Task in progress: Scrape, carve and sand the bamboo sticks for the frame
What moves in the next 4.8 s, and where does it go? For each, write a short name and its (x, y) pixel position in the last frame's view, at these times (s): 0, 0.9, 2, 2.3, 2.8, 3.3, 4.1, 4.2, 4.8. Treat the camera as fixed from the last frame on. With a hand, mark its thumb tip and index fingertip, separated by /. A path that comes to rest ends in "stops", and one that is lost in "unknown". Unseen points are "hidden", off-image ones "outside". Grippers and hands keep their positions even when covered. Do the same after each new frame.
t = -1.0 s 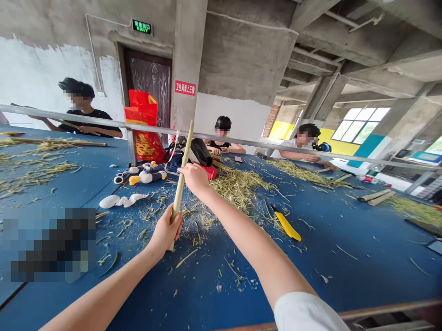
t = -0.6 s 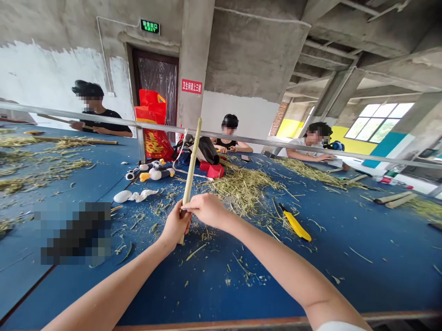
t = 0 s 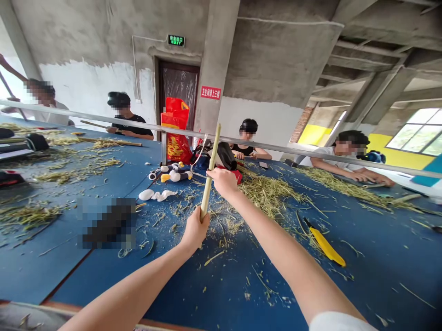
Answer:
dark sandpaper-wrapped wooden block: hidden hidden (199, 212) (197, 212) (195, 211) (193, 210) (207, 189) (209, 187) (219, 173)
left hand: (208, 216)/(206, 217) (206, 212)/(204, 217) (208, 220)/(200, 210) (208, 212)/(201, 207) (208, 212)/(205, 210) (205, 216)/(197, 206) (210, 209)/(205, 212) (210, 210)/(204, 212) (213, 212)/(208, 215)
right hand: (213, 176)/(206, 175) (212, 163)/(206, 161) (204, 210)/(194, 208) (209, 177)/(203, 174) (205, 173)/(200, 173) (199, 205)/(192, 202) (208, 169)/(202, 167) (206, 178)/(201, 175) (220, 176)/(214, 172)

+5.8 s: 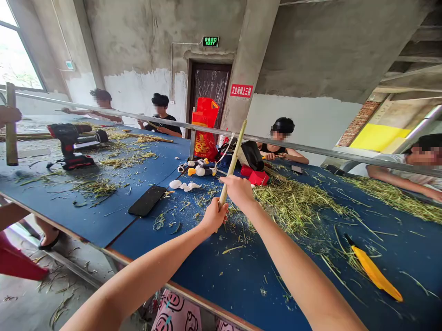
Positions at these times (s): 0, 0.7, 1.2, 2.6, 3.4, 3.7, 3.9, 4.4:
left hand: (229, 205)/(225, 204) (229, 206)/(224, 202) (227, 205)/(221, 202) (230, 209)/(227, 201) (234, 211)/(224, 194) (235, 211)/(225, 195) (231, 215)/(230, 199) (225, 223)/(229, 203)
right hand: (227, 182)/(221, 179) (239, 165)/(235, 162) (231, 174)/(224, 171) (227, 187)/(221, 185) (234, 158)/(228, 157) (227, 179)/(221, 177) (226, 192)/(220, 188) (231, 192)/(224, 190)

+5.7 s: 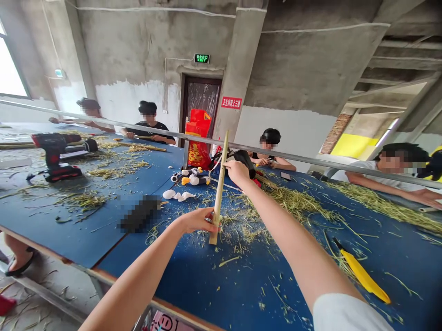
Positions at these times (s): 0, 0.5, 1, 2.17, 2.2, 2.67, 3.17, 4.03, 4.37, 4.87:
dark sandpaper-wrapped wooden block: hidden (215, 216) hidden hidden hidden hidden hidden hidden hidden (236, 210)
left hand: (221, 232)/(221, 220) (216, 231)/(219, 219) (219, 217)/(214, 198) (221, 217)/(223, 202) (221, 216)/(223, 202) (222, 214)/(224, 204) (212, 196)/(222, 204) (217, 202)/(214, 197) (213, 199)/(213, 196) (220, 204)/(217, 204)
right hand: (228, 167)/(222, 165) (220, 214)/(211, 212) (226, 167)/(221, 164) (238, 170)/(233, 167) (237, 167)/(233, 165) (229, 167)/(224, 167) (221, 207)/(213, 204) (231, 150)/(227, 148) (225, 177)/(219, 172) (239, 211)/(230, 208)

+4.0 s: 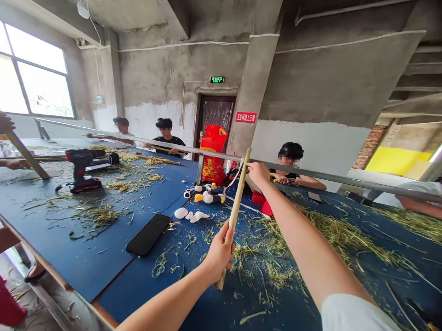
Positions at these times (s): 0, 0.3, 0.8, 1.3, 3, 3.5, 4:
pale green scraped bamboo stick: (234, 214) (236, 217) (243, 229) (265, 241) (337, 310) (345, 309) (345, 309)
tan split bamboo stick: hidden hidden hidden hidden hidden (74, 215) (95, 204)
dark sandpaper-wrapped wooden block: hidden hidden (257, 242) (260, 247) (299, 264) (297, 261) (298, 256)
left hand: (233, 230)/(230, 221) (230, 225)/(229, 221) (237, 233)/(234, 232) (239, 237)/(245, 238) unknown
right hand: (249, 167)/(244, 165) (242, 198)/(235, 192) (261, 245)/(250, 239) (267, 252)/(253, 242) (306, 269)/(293, 260) (300, 262)/(300, 266) (301, 256)/(294, 251)

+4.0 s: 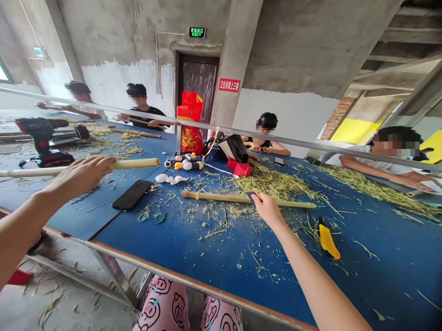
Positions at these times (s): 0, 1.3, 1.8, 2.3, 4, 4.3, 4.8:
tan split bamboo stick: (73, 168) (208, 209) (235, 207) (231, 182) (205, 186) stops
dark sandpaper-wrapped wooden block: (252, 197) (307, 201) (335, 211) hidden hidden (267, 202) (267, 203)
left hand: (118, 172)/(116, 162) (244, 224)/(257, 200) (198, 210)/(197, 206) (214, 195)/(212, 195) (208, 179)/(213, 189) (205, 179)/(211, 187) (173, 182)/(173, 181)
right hand: (253, 196)/(251, 195) (314, 201)/(311, 199) (344, 211)/(342, 208) unknown

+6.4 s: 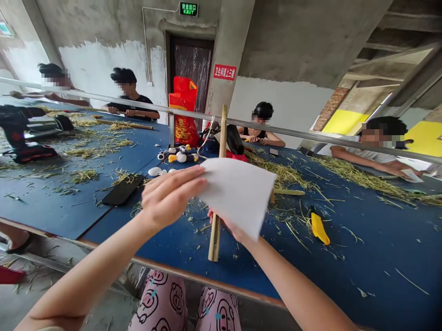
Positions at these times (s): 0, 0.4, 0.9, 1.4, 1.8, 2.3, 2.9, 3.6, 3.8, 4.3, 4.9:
tan split bamboo stick: (221, 154) (219, 193) (220, 185) (223, 184) (216, 180) (209, 177) (206, 178) (208, 178) (208, 175) (204, 178) (210, 174)
white sandpaper sheet: (236, 193) (215, 167) (220, 184) (229, 183) (231, 181) (213, 175) (214, 173) (216, 170) (225, 140) (209, 171) (222, 158)
left hand: (190, 183)/(189, 177) (205, 171)/(203, 169) (211, 190)/(211, 189) (225, 219)/(227, 207) (219, 209)/(221, 204) (210, 187)/(212, 197) (207, 193)/(204, 196) (211, 189)/(208, 195) (211, 188)/(210, 192) (210, 189)/(209, 191) (212, 194)/(211, 192)
right hand: (211, 205)/(215, 193) (211, 204)/(230, 182) (227, 193)/(226, 188) (231, 190)/(233, 189) (234, 189)/(241, 183) (219, 181)/(224, 163) (221, 192)/(204, 183) (227, 169)/(213, 166) (236, 153)/(222, 143) (222, 169)/(207, 164) (231, 160)/(219, 154)

